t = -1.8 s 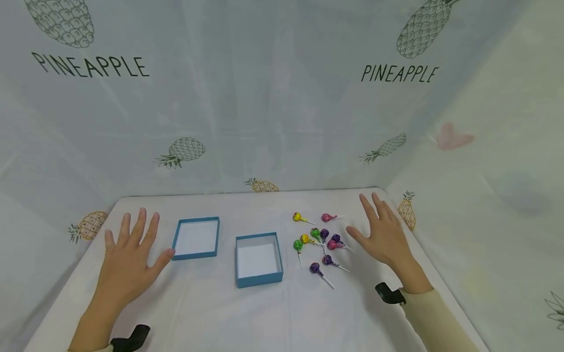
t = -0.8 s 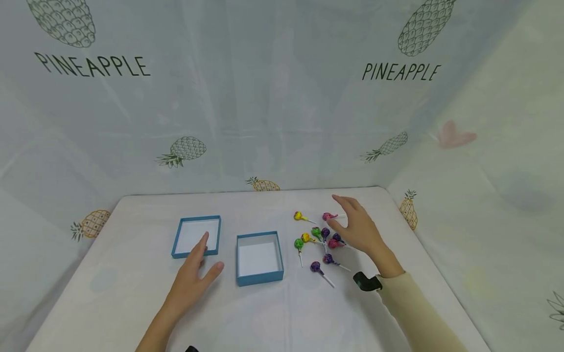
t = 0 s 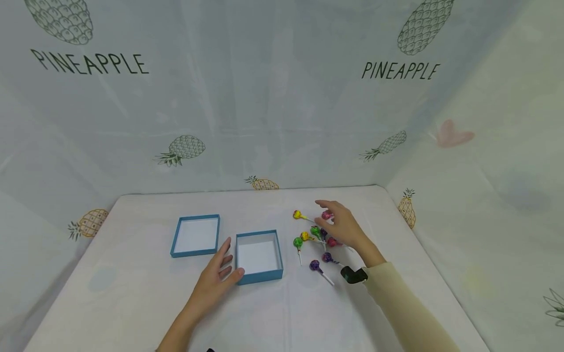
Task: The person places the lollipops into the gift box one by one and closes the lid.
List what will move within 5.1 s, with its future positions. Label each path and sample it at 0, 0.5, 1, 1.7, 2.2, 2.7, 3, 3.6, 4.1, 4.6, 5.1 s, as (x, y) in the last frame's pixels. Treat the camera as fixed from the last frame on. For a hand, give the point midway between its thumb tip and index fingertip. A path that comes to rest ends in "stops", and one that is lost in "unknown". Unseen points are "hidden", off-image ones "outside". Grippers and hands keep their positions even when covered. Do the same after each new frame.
yellow lollipop: (298, 214) (298, 214) (298, 214) (298, 214) (296, 215) (297, 214) (296, 215) (294, 212) (280, 212) (261, 224) (249, 236)
right hand: (318, 213) (312, 218) (305, 213) (300, 214) (297, 216) (297, 216) (297, 216) (294, 215) (280, 216) (260, 227) (247, 239)

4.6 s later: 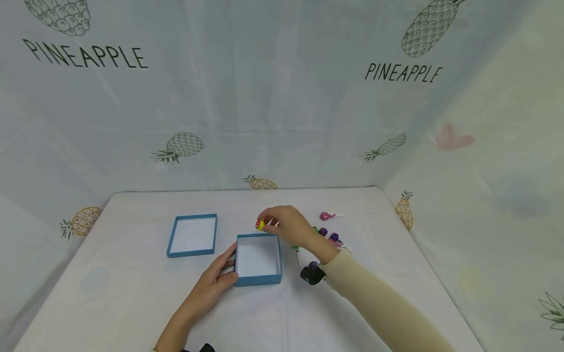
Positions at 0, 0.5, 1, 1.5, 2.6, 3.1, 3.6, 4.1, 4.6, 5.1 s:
yellow lollipop: (261, 225) (248, 236) (245, 243) (246, 247) stops
right hand: (259, 227) (246, 240) (242, 246) (243, 249) (241, 249) (252, 240) (299, 215) (326, 213) (327, 215) (327, 217)

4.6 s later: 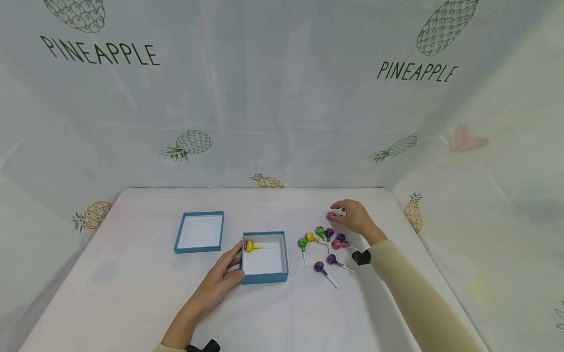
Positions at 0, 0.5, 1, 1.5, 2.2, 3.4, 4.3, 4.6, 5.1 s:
pink lollipop: (332, 216) (332, 216) (332, 216) (321, 213) (288, 217) (256, 239) (251, 246) (250, 249) (250, 252)
right hand: (334, 215) (334, 218) (333, 218) (321, 216) (288, 221) (253, 243) (248, 251) stops

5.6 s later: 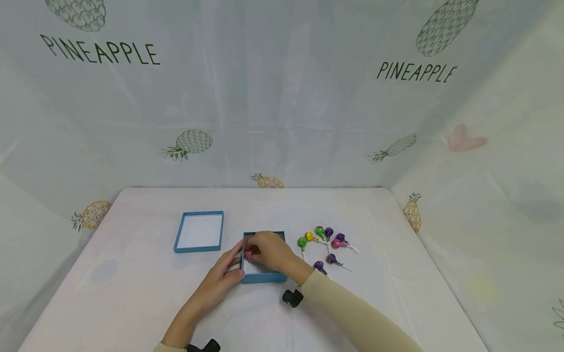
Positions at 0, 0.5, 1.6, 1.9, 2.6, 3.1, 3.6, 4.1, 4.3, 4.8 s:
purple lollipop: (341, 238) (341, 238) (341, 238) (341, 238) (341, 236) (342, 234) (327, 225) (300, 225) (290, 226) (268, 232)
right hand: (245, 257) (245, 258) (317, 220) (336, 226) (343, 239) (344, 237) (326, 231) (299, 230) (288, 232) (266, 237)

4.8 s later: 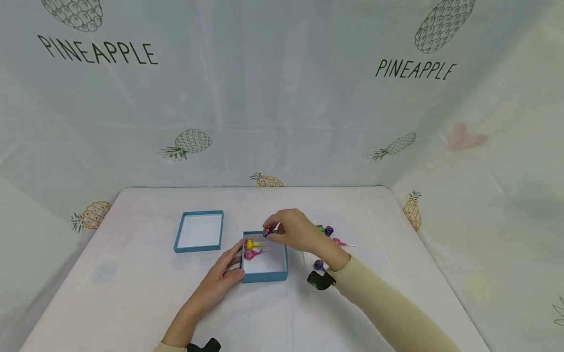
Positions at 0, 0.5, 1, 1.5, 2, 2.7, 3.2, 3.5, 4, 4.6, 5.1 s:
purple lollipop: (267, 232) (257, 242) (253, 251) (251, 255) (250, 259) stops
right hand: (265, 236) (253, 246) (249, 254) (246, 261) (246, 263) (245, 267) (245, 268) (245, 267) (267, 247) (326, 238) (340, 243)

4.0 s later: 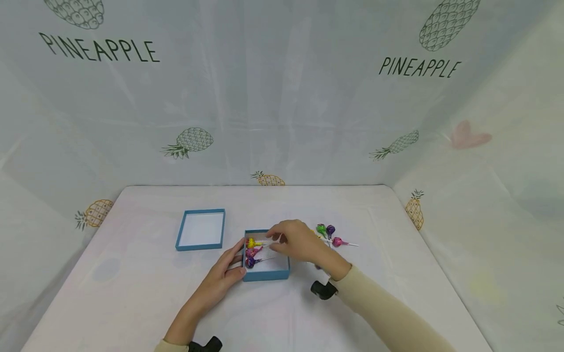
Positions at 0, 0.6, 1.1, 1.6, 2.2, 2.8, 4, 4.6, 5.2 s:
pink lollipop: (338, 242) (338, 242) (338, 242) (338, 241) (339, 241) (323, 234) (265, 243) (257, 254) (254, 260)
right hand: (269, 245) (328, 237) (341, 242) (341, 245) (342, 244) (323, 239) (263, 247) (253, 257) (252, 263)

